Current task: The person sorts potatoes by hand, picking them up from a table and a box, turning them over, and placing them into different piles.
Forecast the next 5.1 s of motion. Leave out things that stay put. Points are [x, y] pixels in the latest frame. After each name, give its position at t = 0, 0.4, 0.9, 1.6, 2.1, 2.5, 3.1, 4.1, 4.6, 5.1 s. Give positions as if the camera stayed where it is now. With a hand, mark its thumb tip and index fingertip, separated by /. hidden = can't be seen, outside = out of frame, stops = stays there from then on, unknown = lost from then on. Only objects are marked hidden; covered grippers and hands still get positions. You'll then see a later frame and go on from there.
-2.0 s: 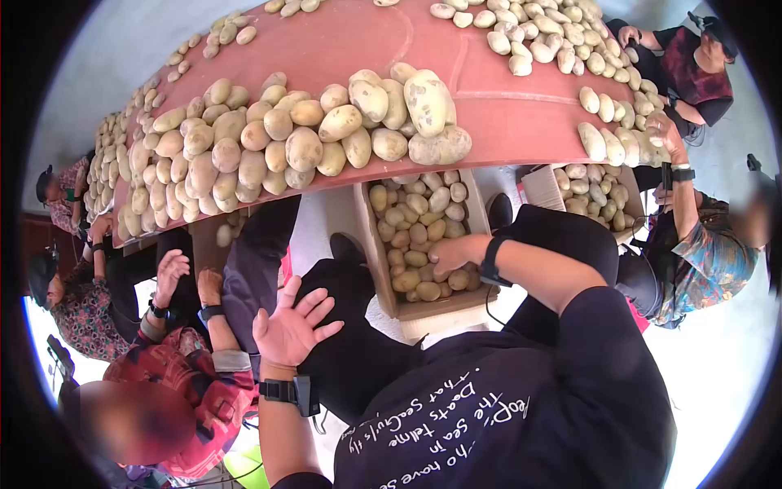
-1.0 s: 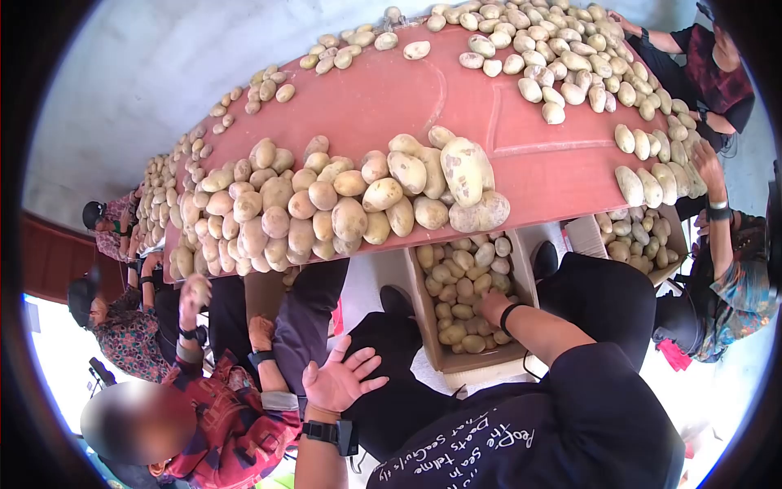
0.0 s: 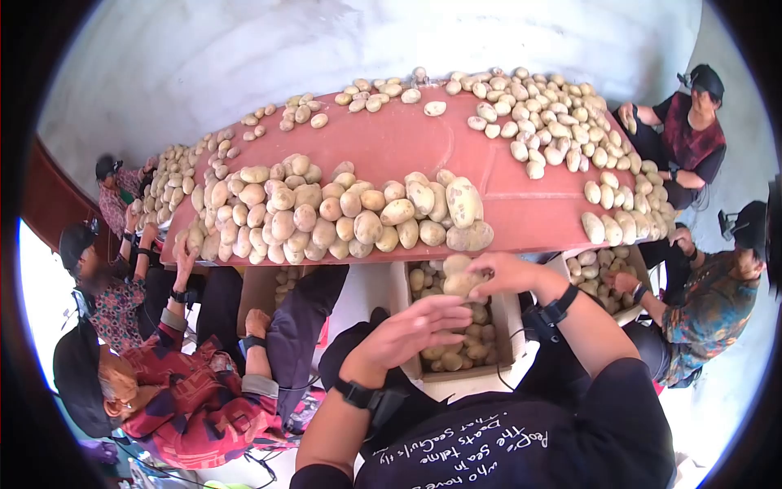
pair of tan potatoes: [461, 275] [434, 153] [382, 165] [376, 170] [376, 170] [376, 170] [376, 170] hidden hidden hidden
mottled pale oval potato: hidden hidden hidden hidden hidden hidden [443, 312] [400, 176] [386, 173] [387, 175]
left hand: [425, 316]/[460, 299] [481, 255]/[488, 258] [491, 285]/[489, 275] [433, 269]/[435, 262] [354, 215]/[367, 207] [364, 213]/[375, 207] [357, 212]/[368, 206] [346, 216]/[355, 210] [330, 218]/[338, 210] [320, 218]/[331, 204]
right hand: [474, 298]/[467, 275] [443, 161]/[444, 156] [384, 166]/[391, 162] [379, 205]/[371, 203] [435, 303]/[447, 287] [422, 303]/[435, 289] [439, 312]/[430, 298] [387, 174]/[393, 164] [366, 175]/[371, 167] [426, 277]/[432, 266]

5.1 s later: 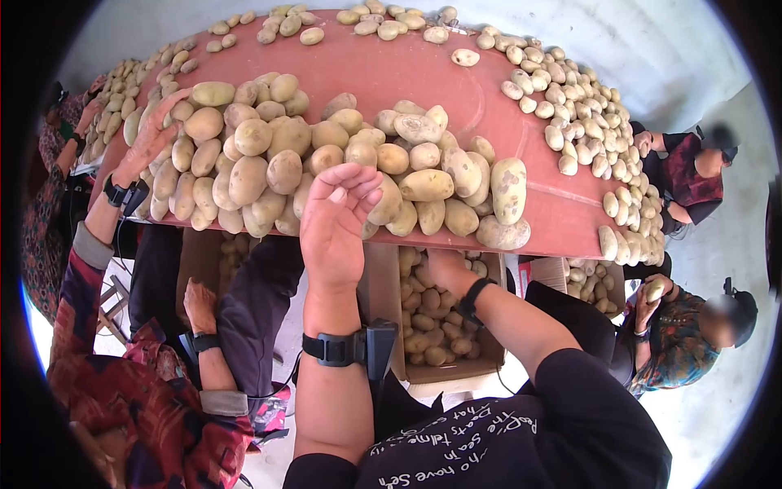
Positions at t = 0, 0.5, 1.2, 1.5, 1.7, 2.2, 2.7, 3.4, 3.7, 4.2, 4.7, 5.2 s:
smooth yellow oblong potato: hidden hidden hidden [431, 296] [492, 302] [479, 89] [477, 121] [457, 134] stops
dusty brownish potato: hidden hidden hidden hidden [477, 294] [494, 114] [483, 118] [469, 124] stops
left hand: [332, 192]/[352, 165] [350, 184]/[372, 160] [365, 189]/[385, 165] [362, 188]/[381, 163] [361, 190]/[380, 166] [367, 182]/[381, 159] [368, 182]/[384, 161] [366, 186]/[383, 162] [364, 190]/[382, 166] [375, 185]/[391, 165] [362, 188]/[380, 167] [349, 194]/[363, 176]
right hand: [424, 260]/[430, 246] [435, 249]/[440, 236] [414, 275]/[421, 248] [432, 309]/[431, 288] [502, 325]/[483, 281] [480, 93]/[482, 88] [478, 123]/[472, 106] [505, 212]/[478, 203] [458, 296]/[454, 279] [437, 258]/[442, 243] [438, 269]/[446, 245] [462, 293]/[450, 261]

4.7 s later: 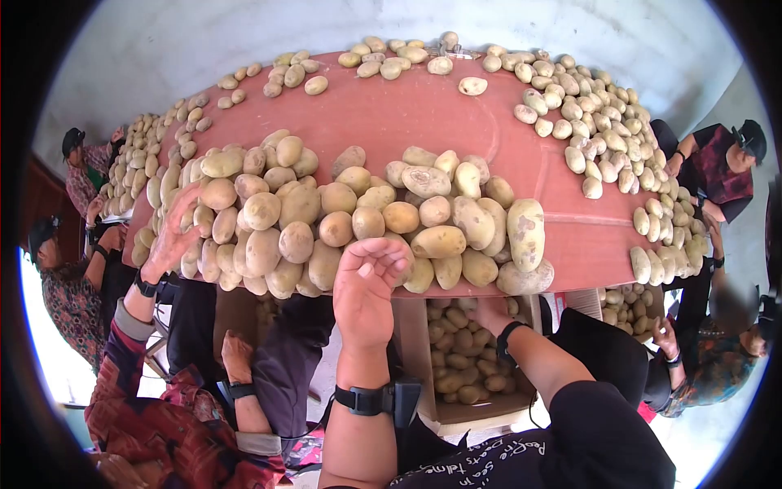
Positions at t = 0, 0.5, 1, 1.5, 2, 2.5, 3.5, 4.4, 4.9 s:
round pale potato: hidden [466, 328] [397, 172] [409, 185] stops
rough brown oblong potato: hidden hidden hidden [476, 154] [495, 180] [496, 179] [496, 179] hidden hidden
pale oval potato: hidden hidden hidden hidden hidden hidden [491, 329] [450, 187] [456, 186]
left hand: [361, 267]/[379, 241] [351, 272]/[363, 251] [384, 264]/[397, 254] [381, 270]/[394, 259] [382, 265]/[395, 254] [374, 265]/[390, 250] [390, 262]/[407, 242] [362, 267]/[385, 241] [355, 273]/[371, 244]
right hand: [467, 311]/[474, 286] [476, 352]/[466, 318] [400, 186]/[413, 154] [477, 164]/[462, 134] [490, 168]/[488, 148] [488, 316]/[477, 301] [488, 342]/[495, 322] [455, 200]/[465, 173] [445, 409]/[444, 405]

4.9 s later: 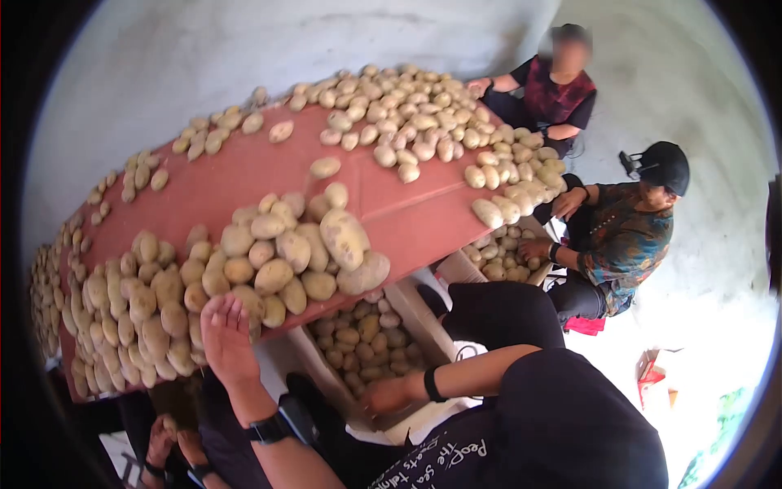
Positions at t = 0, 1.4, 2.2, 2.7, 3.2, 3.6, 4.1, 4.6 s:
large yellow potato: hidden hidden hidden [380, 355] [422, 369] [419, 403] [466, 383] [488, 366]
left hand: [210, 321]/[215, 296] [244, 308]/[259, 301] [305, 304]/[314, 304] [312, 311]/[323, 310] [389, 361]/[392, 341] [380, 397]/[407, 371] [443, 411]/[428, 353] [464, 383]/[437, 339]
right hand: [371, 416]/[369, 413] [376, 323]/[371, 311] [380, 335]/[371, 323] [395, 366]/[388, 346] [431, 372]/[429, 344] [556, 330]/[572, 318] [557, 332]/[568, 328] [521, 352]/[490, 323]

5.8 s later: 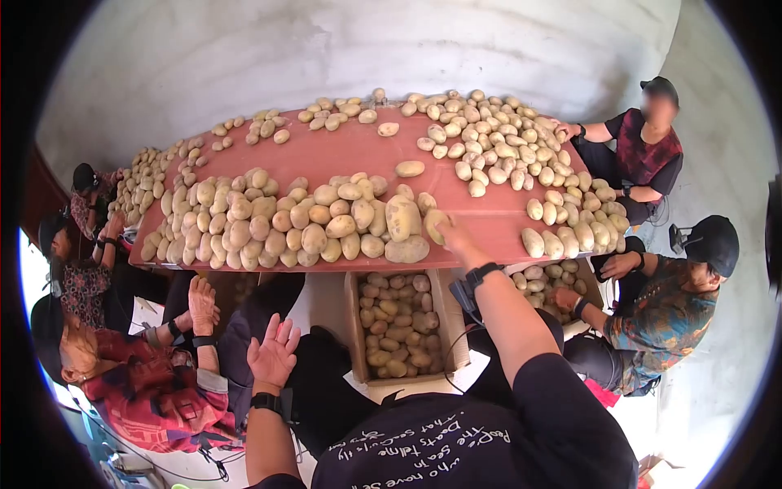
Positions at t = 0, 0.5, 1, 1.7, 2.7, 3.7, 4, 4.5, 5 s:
left hand: [251, 337]/[275, 314] [251, 337]/[276, 314] [253, 335]/[280, 312] [260, 337]/[284, 312] [259, 341]/[280, 314] [254, 336]/[284, 313] [256, 333]/[286, 313] stops
right hand: [434, 224]/[443, 216] [431, 245]/[442, 223] [435, 240]/[444, 223] [488, 286]/[487, 260] [493, 282]/[492, 277] [382, 371]/[370, 362] [389, 367]/[374, 356] [404, 357]/[385, 344] [404, 365]/[388, 350]

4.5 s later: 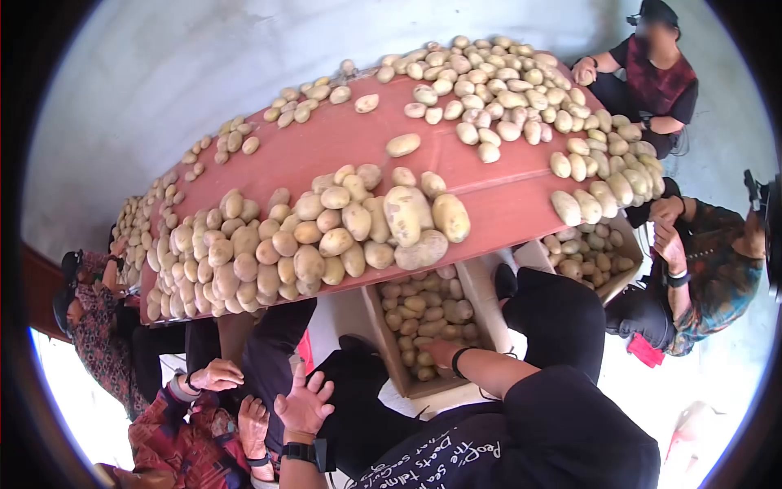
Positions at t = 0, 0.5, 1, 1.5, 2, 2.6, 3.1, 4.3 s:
pair of light yellow potatoes: hidden hidden [428, 354] [419, 174] [388, 166] [357, 182] [352, 191] [352, 191]
right hand: [442, 358]/[419, 347] [444, 369]/[424, 356] [434, 355]/[420, 339] [432, 171]/[414, 148] [388, 182]/[386, 157] [363, 179]/[381, 172] [346, 93]/[328, 33] [566, 461]/[513, 457]

